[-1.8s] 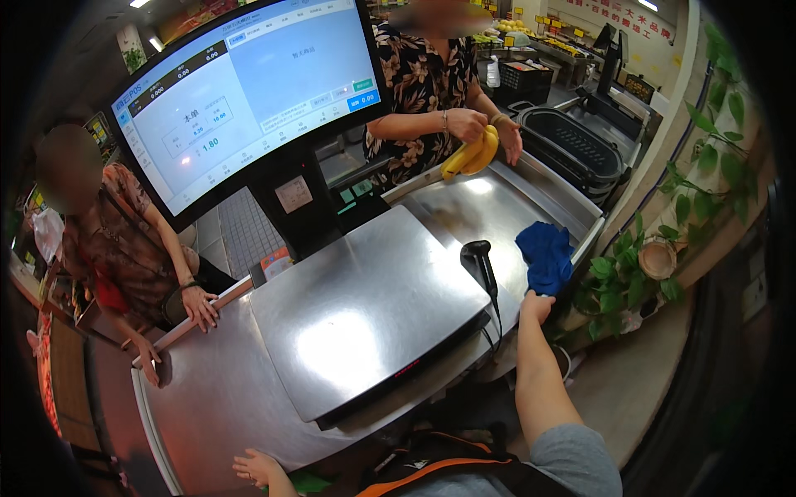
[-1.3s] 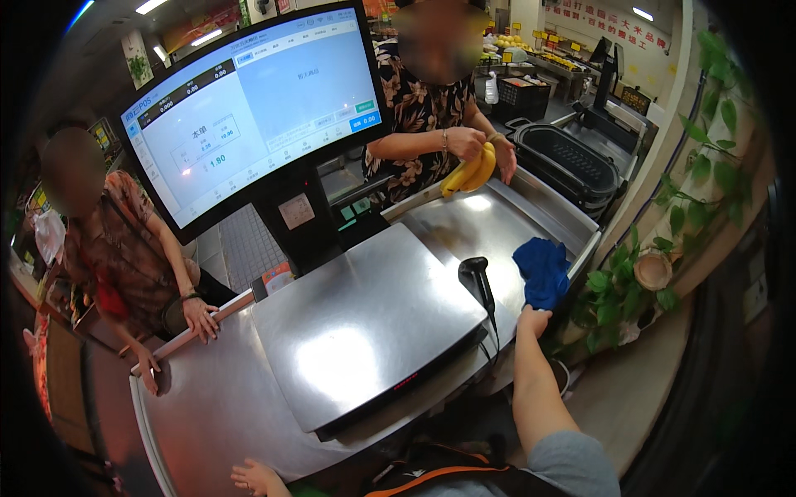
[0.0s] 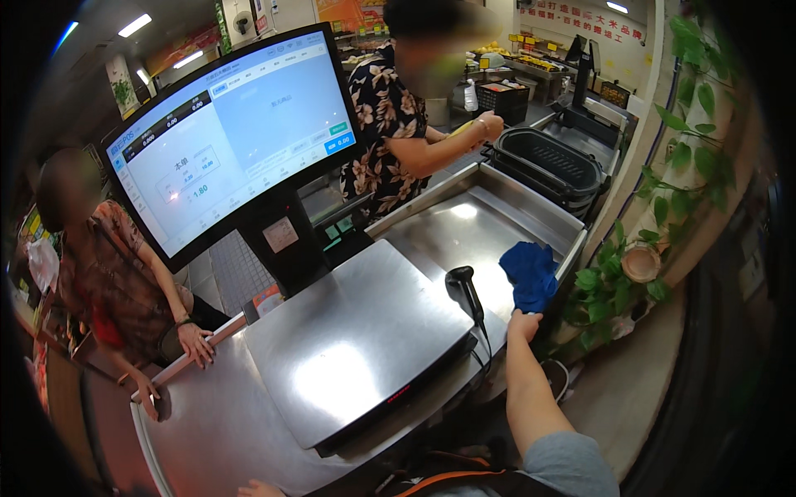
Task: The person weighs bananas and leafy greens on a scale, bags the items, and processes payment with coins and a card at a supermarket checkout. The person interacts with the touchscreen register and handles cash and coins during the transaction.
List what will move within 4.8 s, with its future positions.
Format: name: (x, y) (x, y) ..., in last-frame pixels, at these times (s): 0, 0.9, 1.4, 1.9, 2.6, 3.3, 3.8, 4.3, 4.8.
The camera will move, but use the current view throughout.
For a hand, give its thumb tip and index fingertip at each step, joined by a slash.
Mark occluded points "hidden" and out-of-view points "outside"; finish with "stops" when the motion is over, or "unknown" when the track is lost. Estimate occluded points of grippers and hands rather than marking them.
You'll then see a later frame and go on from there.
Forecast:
bunch of yellow bananas: (463, 129) (463, 129) (463, 129) (463, 129) (463, 129) (463, 129) (404, 257) (393, 288) (351, 328)
left hand: (254, 481)/(241, 486) (251, 482)/(242, 491) (250, 484)/(238, 491) (253, 484)/(240, 491) (284, 463)/(264, 472) (278, 460)/(263, 465) (272, 355)/(263, 334) (404, 298)/(364, 272) (358, 344)/(326, 313)

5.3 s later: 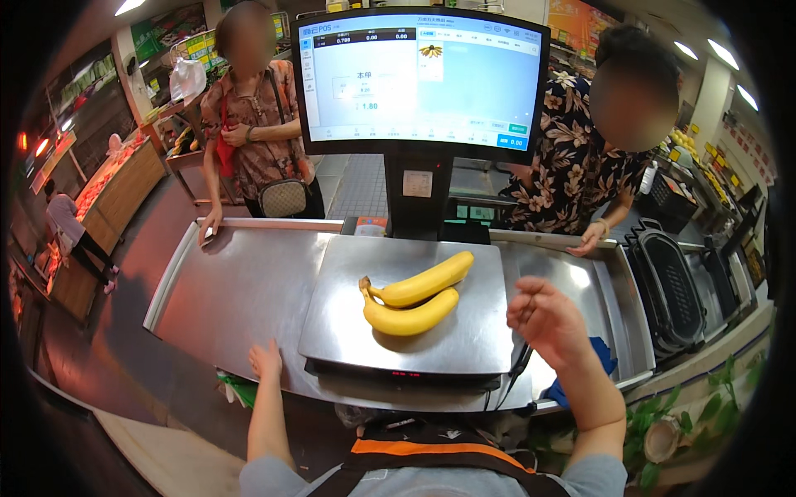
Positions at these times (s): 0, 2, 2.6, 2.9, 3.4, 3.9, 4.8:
bunch of yellow bananas: (414, 297) (414, 297) (414, 297) (412, 294) (396, 309) (251, 330) (258, 343)
left hand: (273, 341)/(254, 343) (283, 351)/(265, 346) (380, 304)/(370, 254) (436, 293)/(422, 251) (419, 302)/(407, 285) (251, 318)/(246, 311) (244, 391)/(248, 391)
right hand: (539, 298)/(522, 283) (556, 256)/(570, 235) (551, 355)/(560, 346) (487, 364)/(477, 337) (397, 340)/(405, 312) (252, 342)/(264, 326) (306, 395)/(306, 390)

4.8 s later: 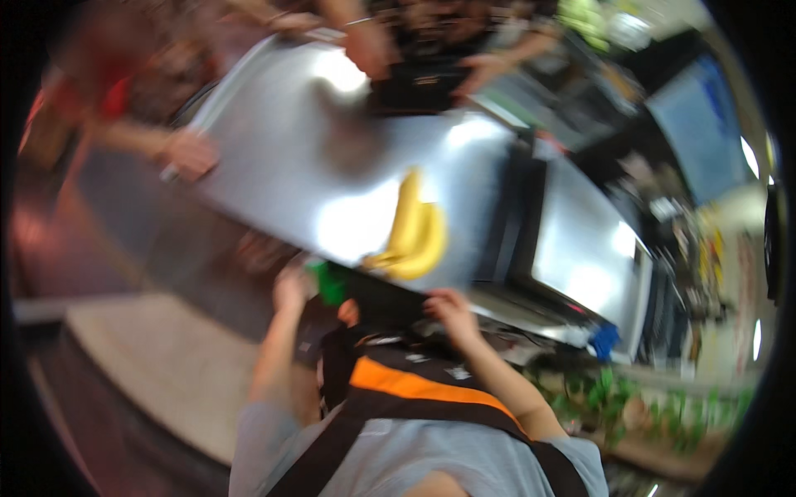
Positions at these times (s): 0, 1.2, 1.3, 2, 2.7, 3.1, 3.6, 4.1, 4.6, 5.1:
clear plastic bag: hidden (319, 295) (323, 298) (336, 299) (295, 290) (250, 321) (246, 300) (308, 298) (323, 285) (328, 284)
left hand: (301, 276)/(305, 275) (308, 288)/(303, 287) (309, 290)/(305, 286) (323, 298)/(318, 298) (281, 301)/(281, 298) (209, 350)/(212, 348) (331, 313)/(330, 299) (376, 323)/(376, 316) (365, 321)/(353, 313) (358, 323)/(349, 321)
right hand: (435, 302)/(430, 294) (427, 341)/(424, 334) (422, 338)/(419, 331) (403, 337)/(399, 330) (402, 333)/(398, 327) (380, 320)/(376, 311) (330, 309)/(323, 286) (378, 295)/(376, 301) (355, 313)/(357, 319) (351, 312)/(358, 320)

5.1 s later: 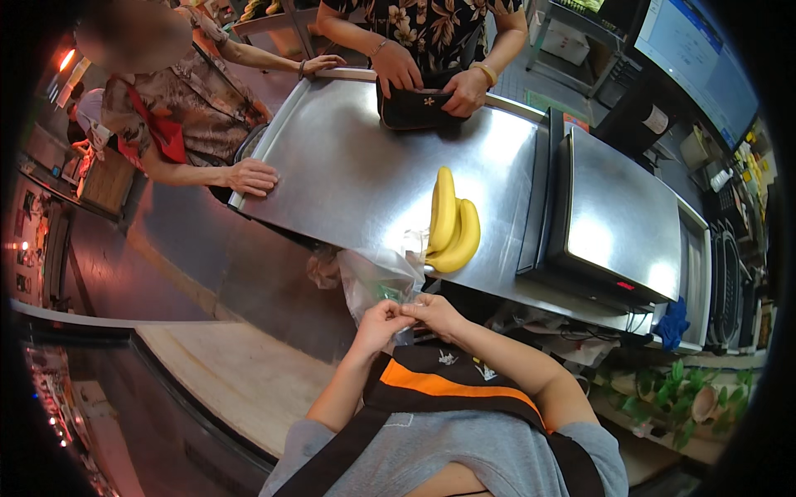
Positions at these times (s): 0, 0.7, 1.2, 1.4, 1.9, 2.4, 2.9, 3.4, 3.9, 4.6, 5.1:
bunch of yellow bananas: (450, 226) (450, 226) (451, 213) (458, 223) (465, 227) (503, 189) (506, 272) (476, 248) (502, 206) (477, 199) (472, 191)
clear plastic bag: (381, 281) (420, 298) (442, 264) (458, 271) (517, 329) (405, 294) (416, 179) (452, 213) (483, 210) (490, 215) (465, 201)
left hand: (410, 317)/(402, 315) (394, 314)/(382, 260) (438, 229)/(442, 218) (451, 239)/(452, 223) (496, 311)/(508, 278) (373, 303)/(382, 291) (399, 187)/(398, 175) (457, 288)/(460, 278) (433, 344)/(453, 334) (455, 288)/(472, 262) (435, 277)/(440, 245)
right hand: (402, 305)/(411, 313) (468, 253)/(474, 274) (456, 227)/(465, 217) (456, 239)/(456, 223) (486, 249)/(463, 246) (522, 207)/(476, 192) (528, 277)/(466, 266) (491, 256)/(456, 254) (510, 225)/(485, 208) (479, 205)/(488, 203) (472, 206)/(483, 198)

